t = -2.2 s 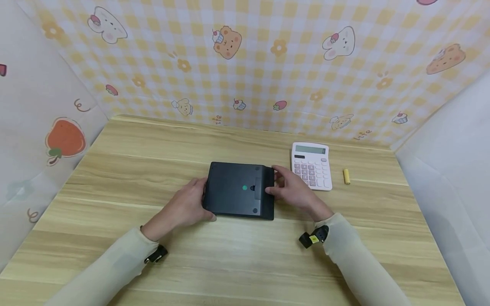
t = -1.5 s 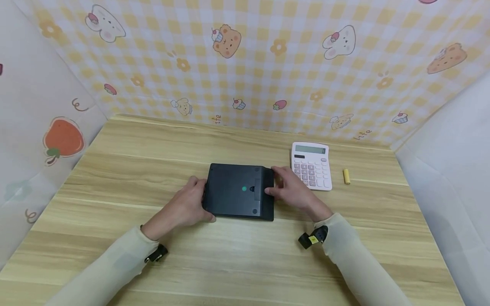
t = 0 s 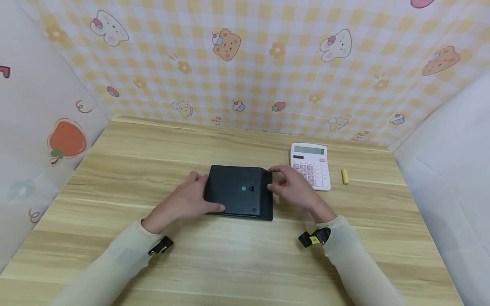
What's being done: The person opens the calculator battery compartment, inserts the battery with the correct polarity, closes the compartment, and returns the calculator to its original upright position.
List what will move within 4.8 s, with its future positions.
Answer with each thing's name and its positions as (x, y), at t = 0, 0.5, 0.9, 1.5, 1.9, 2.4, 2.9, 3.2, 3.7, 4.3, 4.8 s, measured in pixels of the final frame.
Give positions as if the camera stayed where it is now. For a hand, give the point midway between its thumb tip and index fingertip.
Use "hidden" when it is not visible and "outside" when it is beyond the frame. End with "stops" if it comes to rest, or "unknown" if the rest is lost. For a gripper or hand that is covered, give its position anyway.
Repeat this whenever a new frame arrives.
left hand: (213, 191) (235, 189) (240, 194) unknown
right hand: (266, 178) (255, 180) (250, 189) stops

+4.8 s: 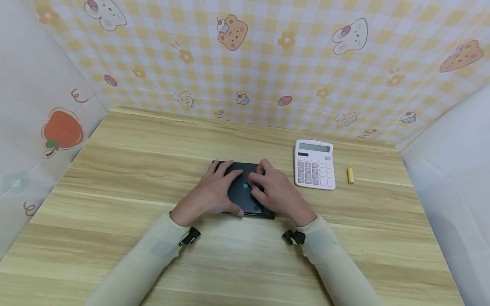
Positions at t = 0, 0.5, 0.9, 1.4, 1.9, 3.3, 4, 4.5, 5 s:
small black battery cover: (260, 187) (260, 187) (261, 187) (262, 187) (262, 186) (268, 185) (275, 185) (280, 184) (286, 183)
right hand: (249, 187) (248, 191) (251, 192) (252, 189) (251, 190) (261, 188) (268, 188) (273, 188) (279, 187)

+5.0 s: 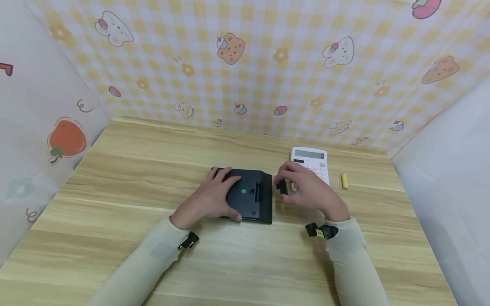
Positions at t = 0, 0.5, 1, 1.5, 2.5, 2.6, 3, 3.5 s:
small black battery cover: (283, 187) (289, 187) (294, 187) (299, 186) (311, 185) (312, 185) (317, 184) (327, 183)
right hand: (276, 191) (283, 190) (289, 190) (294, 190) (307, 189) (308, 189) (313, 188) (324, 187)

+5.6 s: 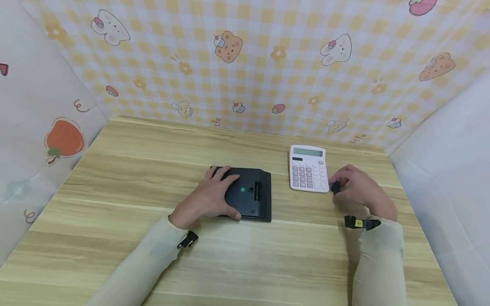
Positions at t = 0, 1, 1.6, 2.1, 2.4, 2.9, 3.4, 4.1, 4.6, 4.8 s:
yellow battery: hidden (343, 178) (343, 178) (342, 178) (343, 178) (344, 179) (344, 177) (334, 175) (324, 176) (320, 176)
right hand: (333, 191) (345, 177) (342, 179) (341, 180) (341, 180) (342, 182) (341, 180) (331, 178) (322, 180) (318, 180)

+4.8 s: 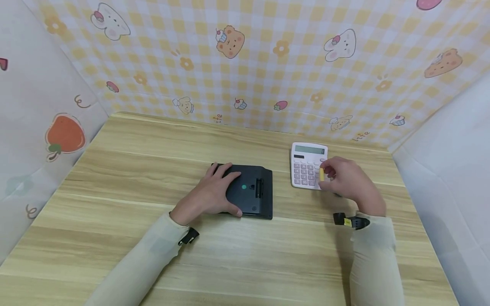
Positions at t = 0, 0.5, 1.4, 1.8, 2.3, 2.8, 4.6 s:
yellow battery: (322, 174) (313, 177) (291, 184) (282, 187) (271, 192) (265, 194) (259, 182)
right hand: (320, 178) (311, 179) (288, 185) (279, 189) (268, 194) (261, 195) (255, 175)

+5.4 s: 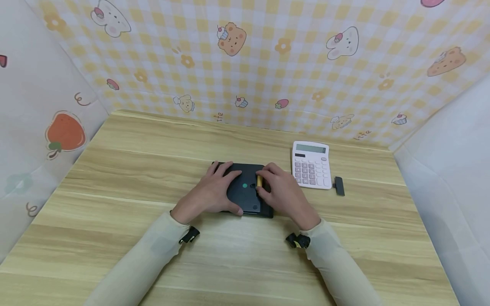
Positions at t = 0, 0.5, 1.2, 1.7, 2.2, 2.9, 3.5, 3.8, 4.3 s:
right hand: (255, 181) (256, 187) (256, 196) (255, 198) (255, 199) (257, 197) (278, 188) (292, 182) (315, 177)

